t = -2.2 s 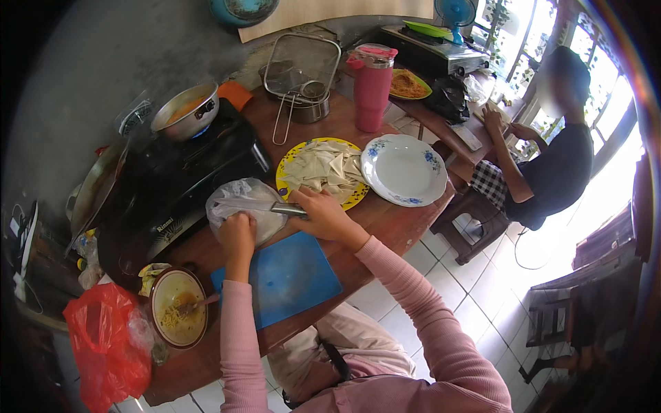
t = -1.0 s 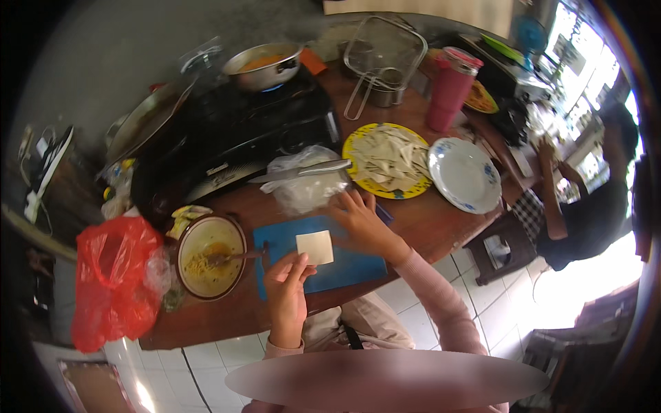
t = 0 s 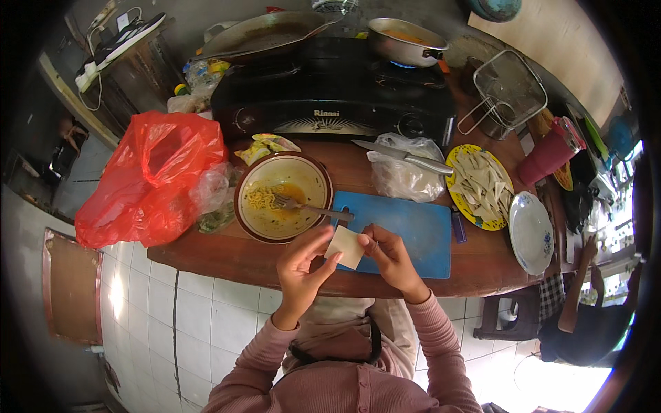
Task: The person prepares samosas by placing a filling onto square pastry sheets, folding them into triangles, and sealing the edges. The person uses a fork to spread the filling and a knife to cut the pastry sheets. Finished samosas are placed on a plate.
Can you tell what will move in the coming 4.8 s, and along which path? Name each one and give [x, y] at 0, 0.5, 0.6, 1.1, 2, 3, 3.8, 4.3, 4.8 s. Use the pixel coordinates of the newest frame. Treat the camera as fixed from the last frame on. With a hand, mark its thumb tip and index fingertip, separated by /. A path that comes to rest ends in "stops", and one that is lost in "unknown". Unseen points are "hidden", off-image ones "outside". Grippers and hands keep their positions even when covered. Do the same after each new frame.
square pastry sheet: [346, 247] [296, 255] [289, 256] [289, 264] [284, 266] [243, 248] [257, 216] [268, 221] [273, 222]
metal fork: [312, 209] [312, 209] [312, 209] [276, 175] [255, 159] [294, 177] [316, 166] [281, 187] [261, 192]
left hand: [336, 254]/[334, 236] [284, 257]/[296, 253] [276, 258]/[290, 253] [278, 266]/[290, 260] [270, 268]/[283, 264] [229, 255]/[242, 245] [243, 225]/[253, 211] [253, 229]/[265, 216] [260, 235]/[270, 217]
right hand: [360, 240]/[360, 249] [351, 213]/[362, 209] [347, 203]/[359, 195] [284, 171]/[281, 162] [264, 141]/[262, 144] [322, 157]/[315, 162] [350, 137]/[340, 145] [287, 171]/[291, 167] [255, 177]/[268, 176]

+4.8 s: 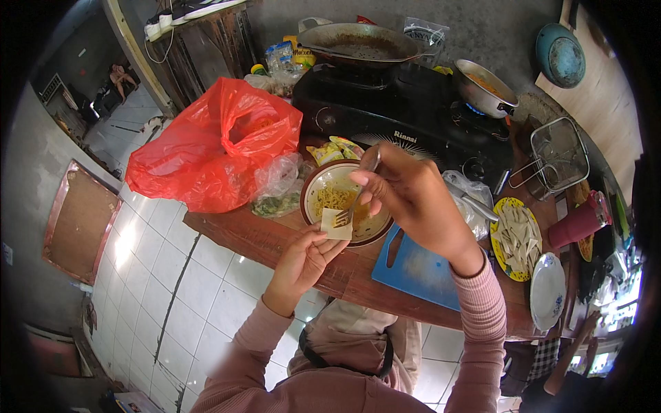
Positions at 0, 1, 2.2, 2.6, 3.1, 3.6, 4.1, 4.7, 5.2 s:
square pastry sheet: [337, 224] [341, 230] [334, 237] [269, 229] [278, 229] [287, 228] [296, 221] [312, 208] [322, 208]
metal fork: [359, 194] [388, 209] [394, 224] [383, 210] [370, 199] [374, 191] [390, 184] [401, 179] [389, 199]
left hand: [322, 233]/[335, 218] [324, 241]/[340, 226] [315, 250]/[332, 234] [258, 244]/[268, 224] [266, 245]/[277, 226] [274, 243]/[284, 224] [282, 232]/[293, 217] [297, 221]/[309, 205] [306, 222]/[319, 206]
right hand: [361, 179]/[370, 182] [423, 193]/[412, 193] [435, 214]/[429, 213] [403, 198]/[400, 200] [390, 191]/[383, 193] [399, 187]/[392, 188] [422, 178]/[413, 181] [450, 174]/[432, 173] [433, 191]/[418, 191]

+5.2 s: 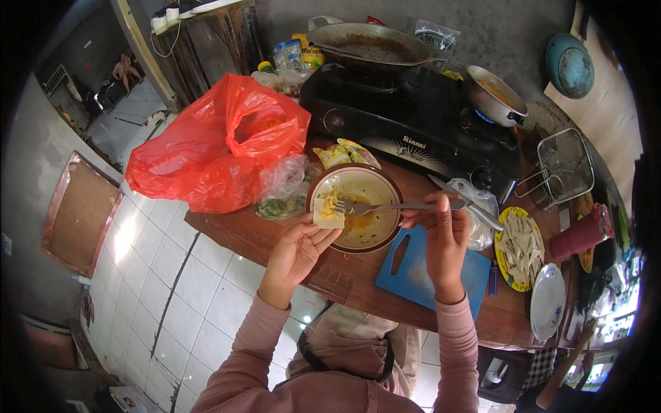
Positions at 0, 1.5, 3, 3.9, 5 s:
square pastry sheet: [328, 213] [331, 219] [329, 208] hidden [299, 215]
metal fork: [399, 206] [407, 226] [376, 226] [370, 212] [373, 178]
right hand: [444, 200]/[428, 199] [446, 224]/[436, 219] [412, 243]/[405, 232] [409, 250]/[404, 238] [393, 179]/[387, 173]

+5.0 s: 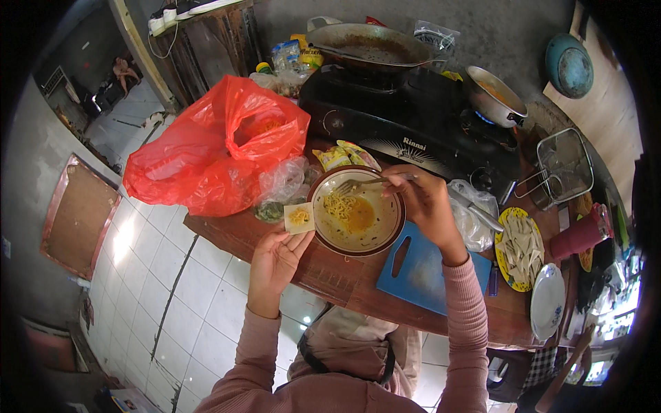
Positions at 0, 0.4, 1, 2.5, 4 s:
square pastry sheet: [299, 218] [310, 222] [357, 231] [372, 233] [378, 251]
metal fork: [374, 181] [391, 186] [407, 246] [435, 259] [442, 272]
left hand: [283, 233]/[295, 212] [294, 237]/[306, 217] [344, 248]/[356, 227] [352, 247]/[369, 228] [356, 259]/[378, 246]
right hand: [394, 181]/[388, 175] [427, 190]/[417, 184] [433, 293]/[437, 281] [474, 298]/[471, 280] [493, 288]/[479, 274]

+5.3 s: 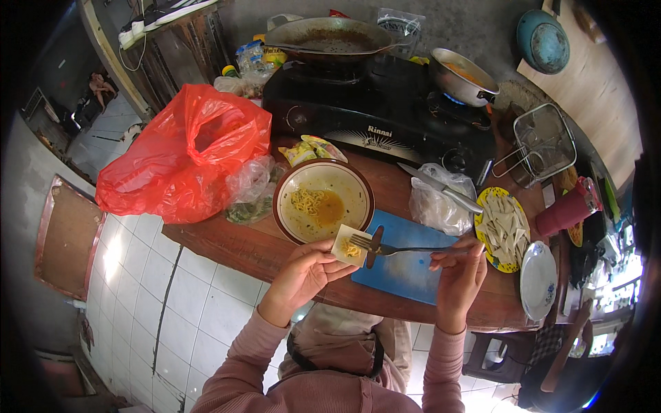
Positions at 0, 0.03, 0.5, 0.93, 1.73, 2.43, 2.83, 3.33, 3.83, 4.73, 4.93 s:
square pastry sheet: [351, 246] [351, 246] [355, 258] [347, 255] [350, 224] [468, 250] [458, 236] [453, 228] [444, 213] [314, 206] [309, 203]
metal fork: [411, 249] [411, 248] [409, 240] [405, 206] [326, 220] [326, 220] [326, 220] [323, 225] [347, 207] [392, 191] [378, 203]
left hand: [329, 255]/[351, 238] [329, 256]/[351, 239] [329, 260]/[352, 245] [322, 259]/[342, 245] [323, 240]/[345, 219] [456, 254]/[469, 247] [445, 238]/[457, 232] [437, 231]/[450, 226] [421, 217]/[439, 209] [305, 223]/[314, 205] [301, 217]/[308, 198]
right hand: [482, 247]/[457, 244] [484, 246]/[458, 243] [477, 208]/[448, 219] [464, 185]/[437, 191] [339, 271]/[340, 252] [518, 295]/[535, 286] [467, 294]/[482, 269] [331, 251]/[319, 229] [358, 226]/[358, 212] [439, 203]/[428, 193] [426, 216]/[417, 207]

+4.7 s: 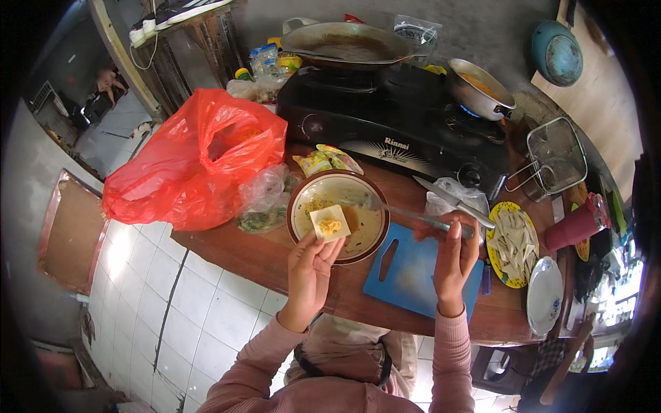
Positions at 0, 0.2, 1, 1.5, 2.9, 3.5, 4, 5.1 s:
square pastry sheet: [329, 223] [324, 219] [320, 219] [318, 218] [331, 238] [338, 239] [341, 243] [348, 258]
metal fork: [411, 215] [397, 226] [382, 231] [387, 220] [403, 225] [406, 232] [412, 236] [409, 241]
left hand: [320, 240]/[329, 222] [316, 234]/[323, 214] [314, 236]/[321, 217] [311, 235]/[318, 217] [310, 252]/[326, 235] [318, 250]/[333, 234] [317, 252]/[335, 237] [322, 259]/[342, 249]
right hand: [456, 226]/[445, 215] [443, 240]/[434, 229] [431, 249]/[419, 239] [451, 240]/[433, 227] [467, 228]/[451, 221] [464, 247]/[450, 237] [475, 251]/[460, 239] [482, 221]/[460, 222]

